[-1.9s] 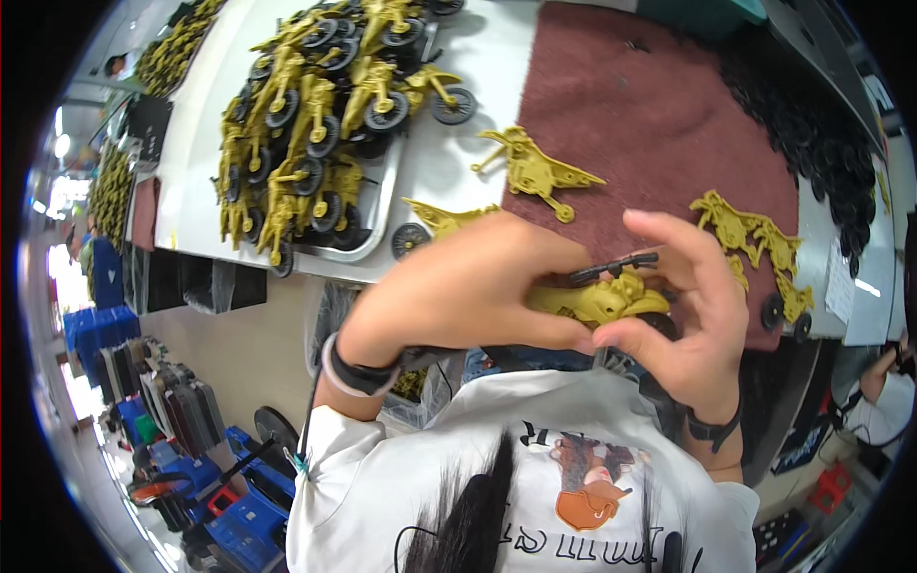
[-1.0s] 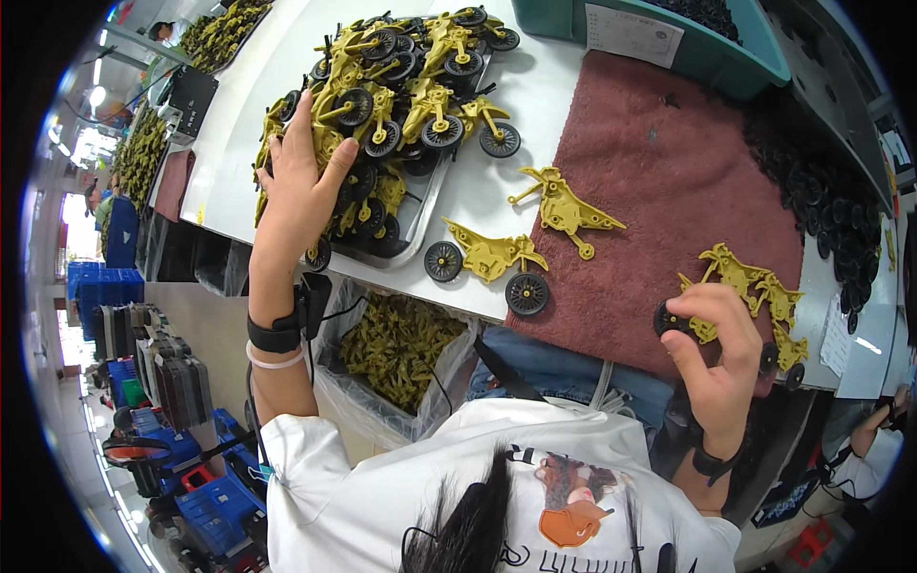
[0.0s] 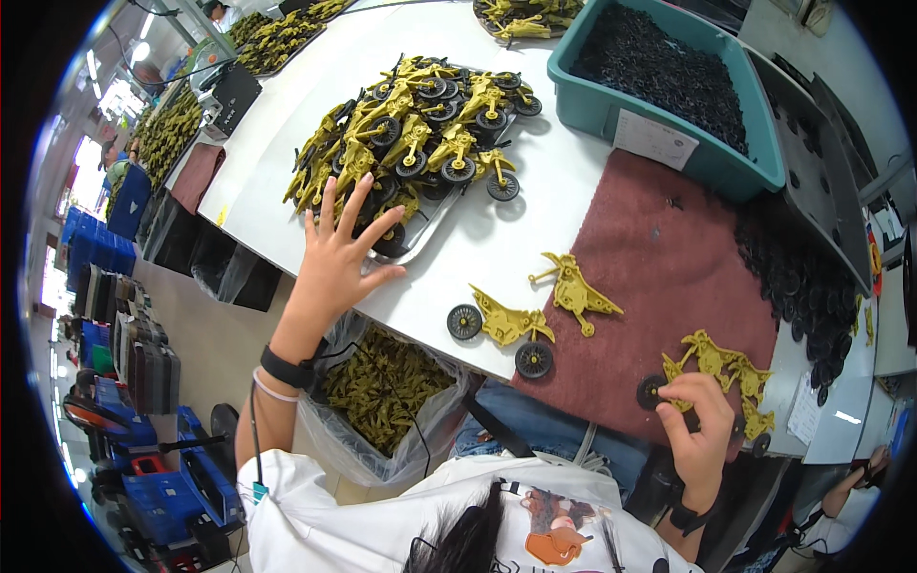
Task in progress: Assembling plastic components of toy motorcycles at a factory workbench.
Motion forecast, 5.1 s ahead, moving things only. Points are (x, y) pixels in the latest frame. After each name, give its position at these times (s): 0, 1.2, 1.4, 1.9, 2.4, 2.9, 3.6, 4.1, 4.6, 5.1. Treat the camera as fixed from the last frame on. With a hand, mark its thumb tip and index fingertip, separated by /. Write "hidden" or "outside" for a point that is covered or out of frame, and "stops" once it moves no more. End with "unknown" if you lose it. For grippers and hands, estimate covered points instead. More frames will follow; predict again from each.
metal tray of toy motorcycles: (405, 146) (409, 24) (408, 27) (408, 27) (408, 27) (408, 27) (408, 27) (408, 27) hidden hidden
yellow motorcycle body with wheels: (506, 322) (506, 322) (506, 322) (506, 322) (513, 317) (568, 339) stops
black toy handlebar: hidden hidden hidden hidden hidden hidden hidden hidden (727, 415) (662, 393)
small black kickstand: hidden hidden hidden hidden hidden hidden hidden (644, 215) (528, 370) (557, 367)
left hand: (403, 272)/(399, 213) (385, 91)/(381, 94) (406, 98)/(391, 89) (419, 238)/(411, 213) (497, 336)/(507, 288) (542, 359)/(570, 316) (677, 211)/(665, 191) (645, 200)/(643, 204) (522, 374)/(516, 375) (556, 377)/(541, 378)
right hand: (660, 410)/(668, 395) (631, 369)/(636, 356) (614, 378)/(619, 365) (584, 440)/(588, 429) (619, 484)/(627, 473) (670, 470)/(682, 454) (774, 275)/(777, 257) (808, 232)/(814, 236) (729, 421)/(729, 400) (666, 406)/(659, 361)

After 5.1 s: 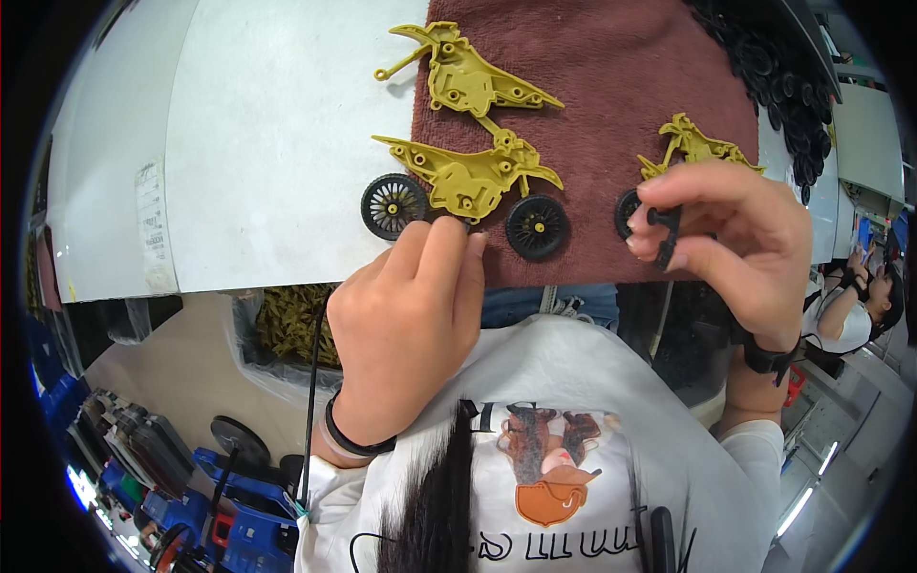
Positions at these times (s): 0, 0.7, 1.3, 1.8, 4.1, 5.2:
yellow motorcycle body with wheels: (467, 179) (467, 179) (467, 179) (467, 179) (496, 210) (533, 255)
yellow motorcycle half shell: (467, 80) (467, 80) (467, 80) (467, 80) (503, 196) (535, 273)
black toy handlebar: (666, 233) (537, 146) (545, 140) (519, 146) (521, 137) (635, 254)
small black kickstand: (470, 228) (473, 218) hidden hidden (518, 257) hidden
left hand: (474, 242)/(451, 256) (473, 235)/(448, 249) (462, 256)/(452, 260) (464, 255)/(452, 266) (457, 250)/(465, 173) (528, 308)/(483, 217)
right hand: (675, 250)/(650, 180) (549, 153)/(538, 130) (565, 160)/(546, 138) (529, 144)/(536, 128) (561, 205)/(560, 169) (575, 327)/(599, 218)

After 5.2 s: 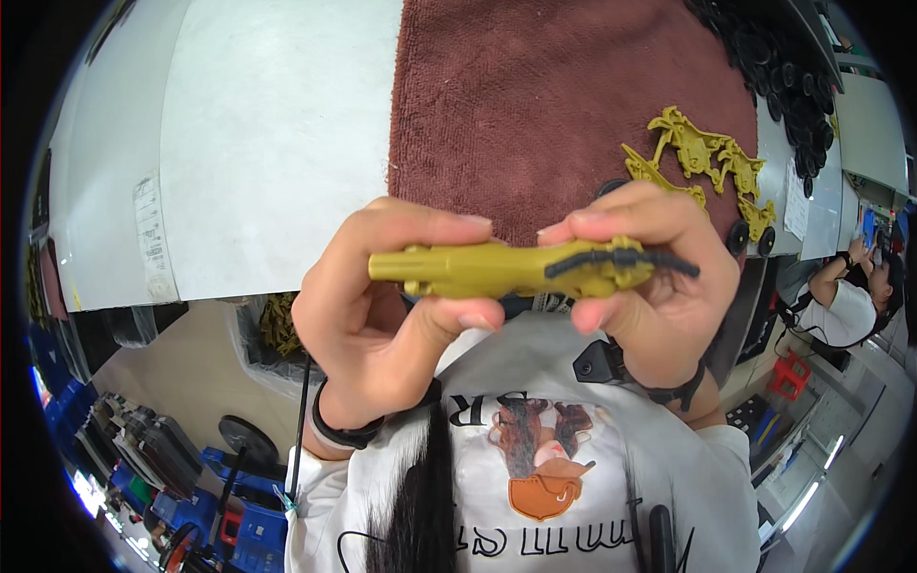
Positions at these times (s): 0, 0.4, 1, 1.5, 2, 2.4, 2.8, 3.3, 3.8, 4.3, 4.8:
yellow motorcycle body with wheels: (516, 264) (503, 214) (573, 196) (527, 254) (520, 293) (212, 104) (268, 90) stops
yellow motorcycle half shell: (516, 282) (515, 241) (576, 227) (531, 282) (514, 318) (218, 110) (269, 92) stops
black toy handlebar: (622, 259) (569, 159) (516, 170) (431, 240) (424, 296) (134, 99) (274, 32) stops
small black kickstand: hidden hidden hidden hidden hidden (284, 99) (287, 124) stops
left hand: (508, 318)/(462, 229) (483, 251)/(465, 201) (563, 279)/(544, 213) (557, 314)/(540, 234) (567, 316)/(566, 260) (230, 127)/(211, 61) outside outside outside outside outside
right hand: (557, 337)/(581, 225) (576, 272)/(561, 148) (672, 322)/(671, 151) (619, 311)/(666, 265) (616, 315)/(665, 286) (643, 311)/(683, 217) (777, 253)/(789, 220) (793, 239)/(798, 206) (777, 86)/(766, 64) (729, 6)/outside (806, 192)/(798, 163)

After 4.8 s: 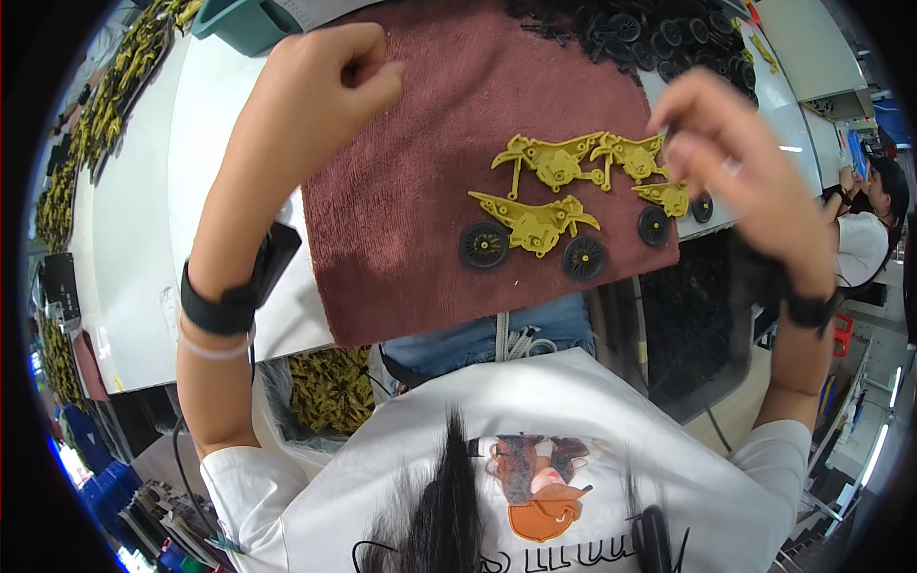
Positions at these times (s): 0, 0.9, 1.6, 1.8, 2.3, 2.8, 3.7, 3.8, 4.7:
yellow motorcycle body with wheels: (536, 225) (444, 252) (446, 249) (446, 249) (446, 249) (446, 249) (468, 270) (462, 258) (455, 272)
yellow motorcycle half shell: (555, 160) (555, 160) (555, 160) (555, 160) (555, 160) (555, 160) (487, 262) (468, 247) (461, 283)
black toy handlebar: (666, 143) (506, 221) (539, 195) (496, 185) (481, 200) (454, 204) (436, 219) (449, 213) (477, 235)
small black kickstand: hidden (408, 304) (465, 286) (462, 281) hidden hidden hidden hidden hidden
left hand: (400, 65)/(345, 84) (406, 307)/(413, 292) (457, 294)/(439, 315) (457, 298)/(443, 315) (455, 303)/(444, 319) (449, 288)/(438, 302) (422, 302)/(420, 230) (407, 286)/(416, 229) (431, 311)/(401, 265)
right hand: (678, 145)/(656, 121) (500, 240)/(505, 218) (540, 214)/(526, 190) (513, 210)/(506, 180) (577, 149)/(537, 134) (443, 184)/(451, 167) (500, 324)/(489, 271) (491, 274)/(474, 235) (473, 292)/(519, 185)

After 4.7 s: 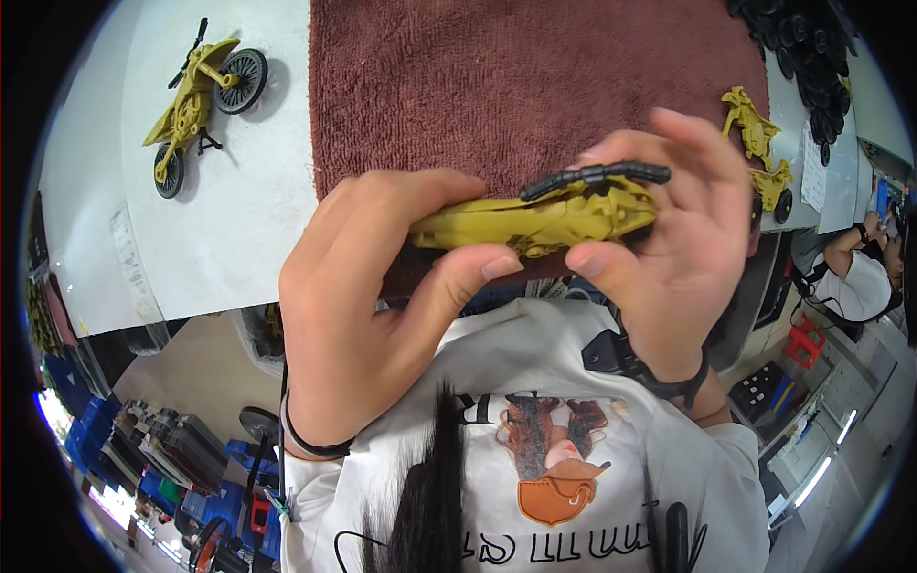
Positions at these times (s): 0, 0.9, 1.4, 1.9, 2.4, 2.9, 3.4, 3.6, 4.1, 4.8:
yellow motorcycle body with wheels: (530, 215) (508, 166) (505, 182) (516, 233) (533, 219) (531, 245) (525, 271) (535, 279) (536, 218) (193, 136)
yellow motorcycle half shell: (533, 232) (515, 156) (511, 175) (516, 251) (527, 234) (524, 255) (520, 276) (528, 282) (535, 227) (214, 133)
black toy handlebar: (595, 176) (520, 88) (518, 106) (615, 214) (652, 237) (652, 259) (653, 285) (672, 262) (642, 233) (225, 83)
left hand: (489, 270)/(449, 195) (465, 221)/(458, 140) (477, 229)/(455, 162) (506, 281)/(460, 191) (501, 268)/(472, 159) (514, 293)/(476, 207) (504, 341)/(443, 213) (520, 350)/(459, 217) (520, 276)/(481, 165) (209, 161)/(160, 170)
right hand: (578, 263)/(680, 127) (560, 166)/(574, 100) (550, 166)/(556, 111) (570, 296)/(598, 174) (600, 312)/(636, 177) (591, 337)/(610, 193) (573, 319)/(601, 215) (593, 318)/(609, 220) (570, 275)/(567, 157) (627, 230)/(630, 186)

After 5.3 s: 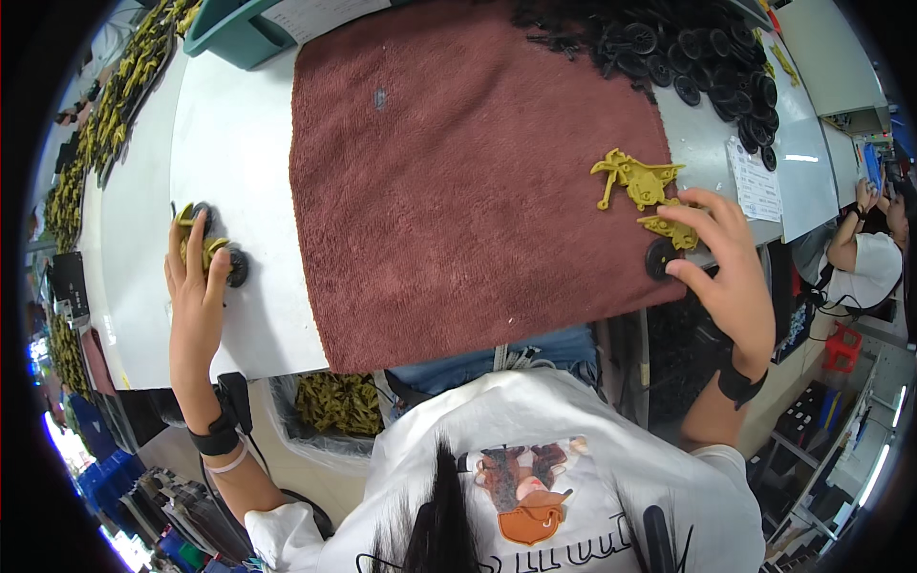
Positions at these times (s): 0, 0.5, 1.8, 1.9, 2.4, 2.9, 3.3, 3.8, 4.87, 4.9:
yellow motorcycle body with wheels: (188, 229) (167, 248) stops
yellow motorcycle body with wheels: (212, 255) (184, 276) stops
yellow motorcycle body with wheels: (673, 229) (687, 235) (505, 177) stops
black toy handlebar: hidden hidden hidden hidden (613, 171) (619, 163) (624, 157) (631, 178) (735, 138) (737, 132)
left hand: (218, 249)/(201, 217) (193, 38)/(208, 25) (511, 29)/(511, 19) (516, 33)/(514, 21) (519, 43)/(508, 31) (514, 9)/outside (425, 22)/outside (493, 52)/(494, 14) outside outside
right hand: (679, 268)/(674, 219) (711, 252)/(701, 213) (570, 50)/(563, 38) (597, 57)/(595, 40) (627, 172)/(613, 153) (620, 172)/(626, 169) (635, 172)/(646, 171) (636, 197)/(645, 185) (728, 140)/(736, 141) (729, 133)/(737, 137)

